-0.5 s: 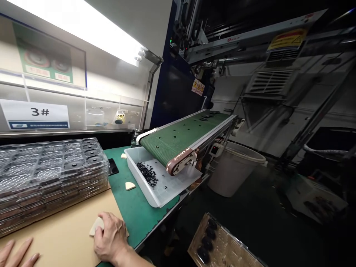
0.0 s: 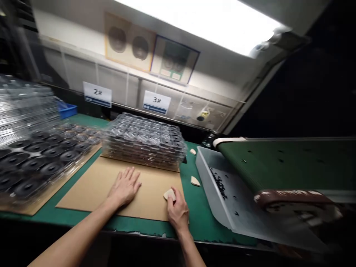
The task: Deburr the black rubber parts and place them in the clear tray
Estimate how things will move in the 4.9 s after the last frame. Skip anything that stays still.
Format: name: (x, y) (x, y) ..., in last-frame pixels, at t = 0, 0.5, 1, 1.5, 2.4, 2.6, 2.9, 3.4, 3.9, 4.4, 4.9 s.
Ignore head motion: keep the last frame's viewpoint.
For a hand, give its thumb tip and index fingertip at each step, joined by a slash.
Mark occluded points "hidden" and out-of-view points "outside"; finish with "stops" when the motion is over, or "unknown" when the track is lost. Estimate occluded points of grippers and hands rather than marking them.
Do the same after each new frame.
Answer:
left hand: (139, 183)/(138, 172) (138, 183)/(138, 172) (138, 183)/(138, 172) (138, 184)/(137, 171) (139, 184)/(137, 172) (139, 184)/(137, 172) (139, 184)/(137, 172) (135, 182)/(134, 177) (128, 171)/(128, 172) (108, 215)/(101, 225) (100, 225)/(90, 239)

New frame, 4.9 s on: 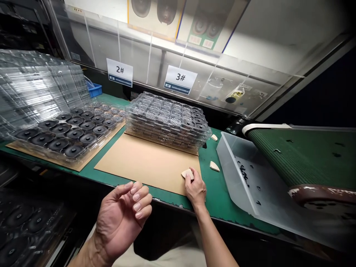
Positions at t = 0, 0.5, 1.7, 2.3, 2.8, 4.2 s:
left hand: (135, 185)/(128, 194) (131, 187)/(122, 195) (132, 197)/(126, 194) (131, 194)/(126, 200) (134, 189)/(131, 196) (127, 203)/(125, 205)

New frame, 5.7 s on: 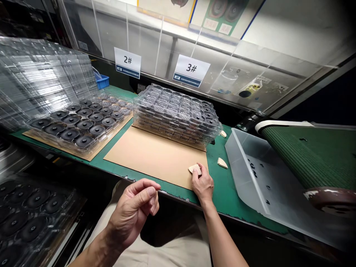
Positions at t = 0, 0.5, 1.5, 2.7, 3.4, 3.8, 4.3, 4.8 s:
left hand: (155, 188)/(158, 188) (150, 182)/(152, 188) (145, 197)/(142, 202) (146, 193)/(143, 199) (161, 219)/(188, 214) (169, 253)/(193, 242) outside outside/(201, 263)

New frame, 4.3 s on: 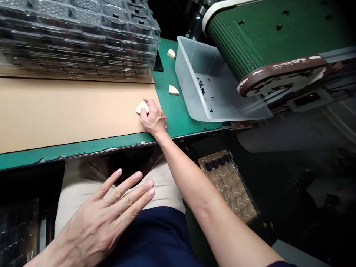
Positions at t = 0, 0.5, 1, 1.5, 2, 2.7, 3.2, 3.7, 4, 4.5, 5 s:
left hand: (135, 216)/(154, 194) (132, 206)/(152, 190) (126, 207)/(154, 194) (137, 211)/(156, 197) (99, 151)/(105, 130) (92, 105)/(98, 103) stops
right hand: (143, 108)/(143, 100) (143, 108)/(143, 100) (143, 108)/(143, 100) (144, 108)/(143, 100) (153, 101)/(150, 102) (146, 102)/(151, 113) (140, 152)/(139, 162) (101, 205)/(101, 188) (106, 196)/(107, 182) (102, 203)/(104, 184) (87, 215)/(90, 188)

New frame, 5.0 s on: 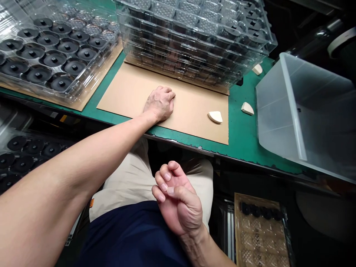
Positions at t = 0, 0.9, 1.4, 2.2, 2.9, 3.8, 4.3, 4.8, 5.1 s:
left hand: (173, 100)/(176, 99) (173, 100)/(176, 99) (173, 100)/(176, 99) (173, 100)/(176, 99) (173, 100)/(176, 99) (173, 100)/(176, 99) (173, 100)/(177, 99) (178, 99)/(185, 82) (179, 100)/(187, 80)
right hand: (170, 190)/(172, 169) (165, 188)/(166, 170) (154, 191)/(157, 171) (159, 188)/(164, 186) (157, 188)/(171, 198) (158, 181)/(164, 186) (184, 163)/(187, 164) (214, 116)/(217, 110) (214, 116)/(218, 110)

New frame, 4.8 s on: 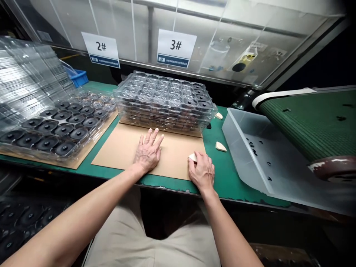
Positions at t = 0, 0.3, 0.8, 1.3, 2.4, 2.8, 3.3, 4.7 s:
left hand: (160, 150)/(164, 136) (161, 150)/(165, 135) (160, 149)/(164, 135) (160, 150)/(164, 136) (161, 151)/(161, 143) (160, 168)/(165, 160) (163, 227)/(163, 206) (159, 220)/(156, 205)

